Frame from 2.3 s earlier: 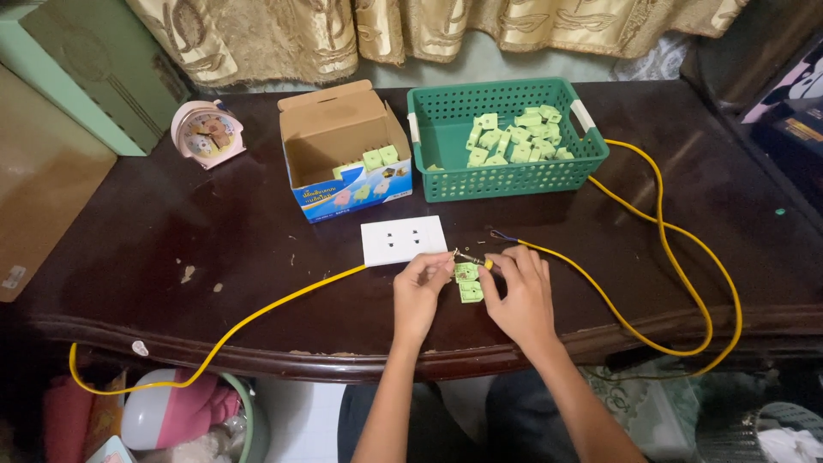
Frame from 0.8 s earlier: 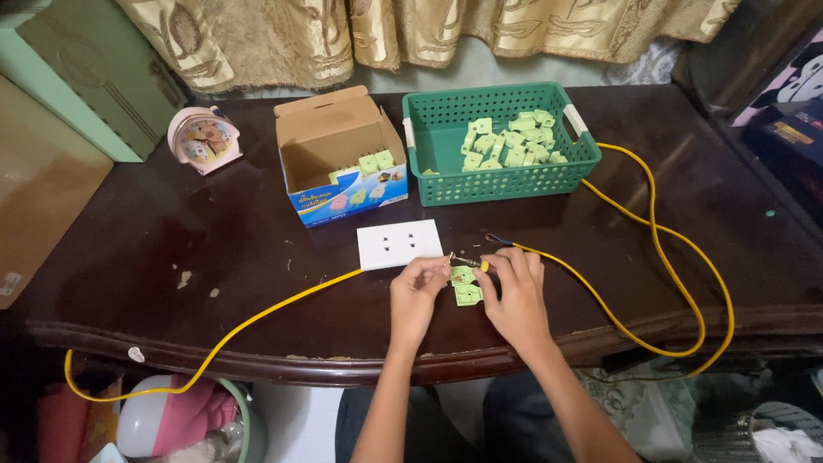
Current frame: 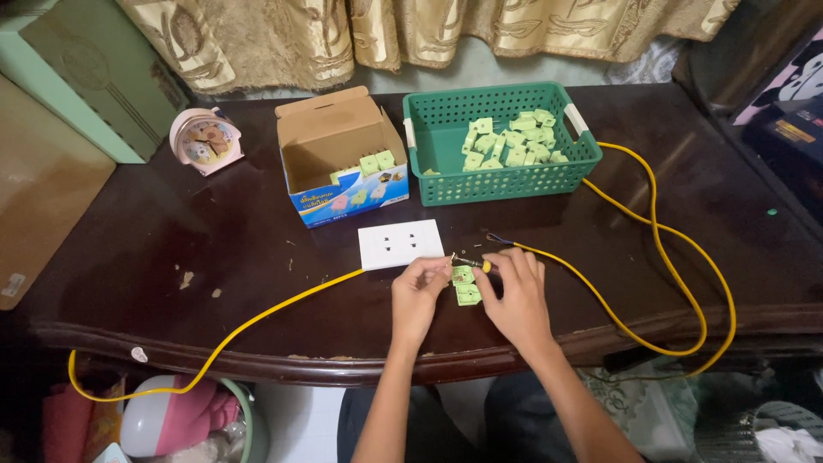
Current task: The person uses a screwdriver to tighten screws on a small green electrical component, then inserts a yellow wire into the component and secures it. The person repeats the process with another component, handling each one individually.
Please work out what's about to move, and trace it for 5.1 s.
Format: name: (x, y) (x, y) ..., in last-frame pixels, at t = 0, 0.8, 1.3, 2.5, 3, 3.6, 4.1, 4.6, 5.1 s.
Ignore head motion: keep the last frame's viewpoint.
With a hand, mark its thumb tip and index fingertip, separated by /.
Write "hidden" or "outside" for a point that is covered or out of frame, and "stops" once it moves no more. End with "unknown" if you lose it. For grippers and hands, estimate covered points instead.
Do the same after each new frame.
brass plug prong: hidden (445, 280) hidden (443, 260) stops
left hand: (449, 271)/(450, 258) (436, 275)/(437, 271) (450, 275)/(447, 280) (440, 265)/(436, 254) (441, 267)/(438, 256) (449, 271)/(446, 261) stops
right hand: (474, 272)/(485, 262) (481, 268)/(493, 260) (479, 269)/(488, 263) (466, 283)/(471, 273) (466, 282)/(472, 271) stops

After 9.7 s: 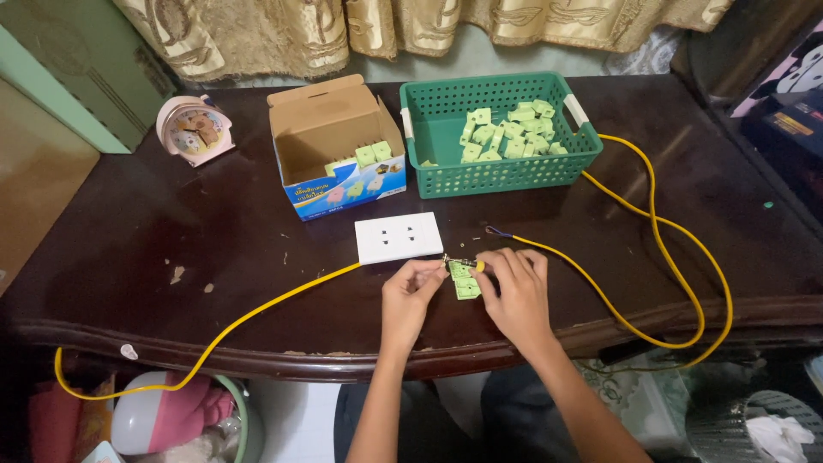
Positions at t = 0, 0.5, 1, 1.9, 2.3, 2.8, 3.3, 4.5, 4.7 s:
yellow and maroon screwdriver: (485, 268) (486, 268) (485, 267) (486, 266) (486, 269) (487, 266) (545, 231) (568, 231) (568, 231)
yellow electrical cable: (583, 271) (583, 271) (583, 271) (583, 271) (583, 271) (583, 271) (583, 271) (614, 345) (620, 349)
right hand: (475, 273)/(477, 261) (472, 274)/(479, 263) (473, 273)/(477, 260) (476, 272)/(477, 259) (473, 273)/(478, 264) (476, 273)/(481, 260) (534, 233)/(539, 224) (495, 269)/(495, 263) (499, 268)/(498, 263)

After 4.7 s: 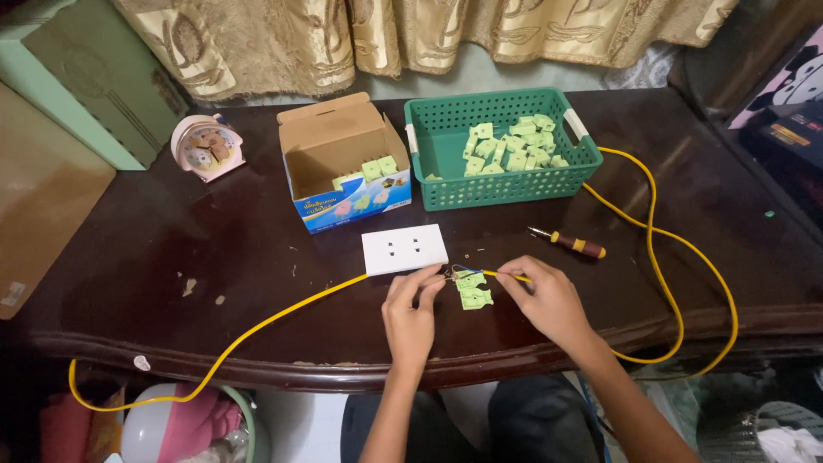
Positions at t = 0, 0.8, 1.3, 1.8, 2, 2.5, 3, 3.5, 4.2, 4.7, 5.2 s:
brass plug prong: hidden hidden (445, 283) (443, 288) (443, 294) (443, 294) (453, 286) (459, 284) (461, 287) (461, 287) (469, 274)
brass plug prong: (447, 274) (444, 278) (434, 279) (446, 283) (448, 283) (449, 284) (457, 278) (459, 276) (460, 278) (460, 278) (470, 267)
yellow electrical cable: (620, 356) (622, 361) (627, 362) (629, 362) (631, 362) (634, 364) (636, 363) stops
left hand: (442, 284)/(441, 267) (440, 286)/(434, 286) (420, 291)/(419, 289) (434, 284)/(439, 265) (439, 283)/(444, 264) (441, 281)/(447, 265) (447, 276)/(456, 277) (445, 276)/(455, 285) (476, 316)/(465, 303) (469, 324)/(469, 302) (475, 296)/(473, 284)

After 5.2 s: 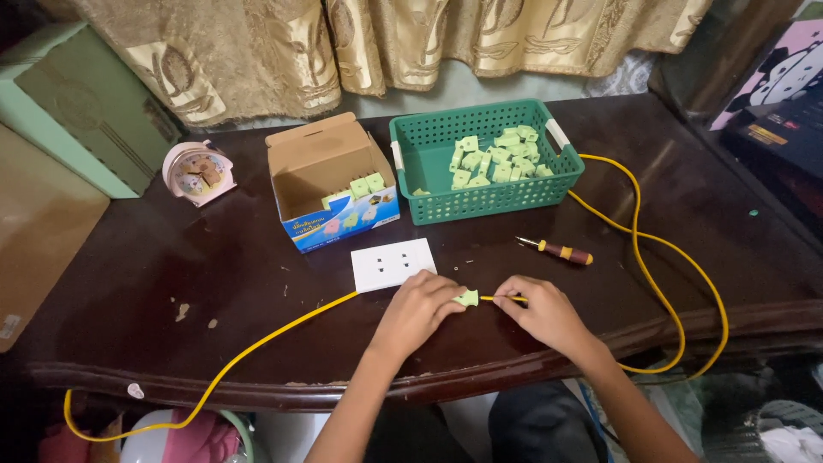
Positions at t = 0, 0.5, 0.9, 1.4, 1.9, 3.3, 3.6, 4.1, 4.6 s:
green plug casing half (base): (467, 301) (469, 300) (489, 273) (484, 269) (468, 271) (438, 260) stops
green plug casing half (cover): (465, 297) (467, 298) (489, 270) (483, 267) (468, 269) (438, 258) stops
brass plug prong: (459, 286) (466, 273) (471, 264) (467, 259) hidden (433, 244) (437, 245) (431, 244) (429, 246)
brass plug prong: (459, 279) (468, 267) (475, 259) (473, 253) (457, 258) (438, 242) stops
yellow electrical cable: (622, 367) (604, 353) (615, 349) (611, 353) (602, 361) (512, 318) (513, 318) (488, 304) (583, 364)
left hand: (466, 308)/(463, 296) (462, 305)/(463, 293) (464, 284)/(452, 264) (466, 286)/(460, 292) (470, 278)/(448, 271) (443, 269)/(440, 260) (446, 270)/(442, 261) (442, 270)/(441, 261) (434, 270)/(441, 265)
right hand: (499, 300)/(498, 299) (474, 312)/(465, 294) (496, 281)/(496, 277) (490, 278)/(489, 275) (478, 283)/(468, 281) (479, 264)/(479, 253) (469, 266)/(472, 260) (468, 265)/(466, 260) (451, 263)/(453, 269)

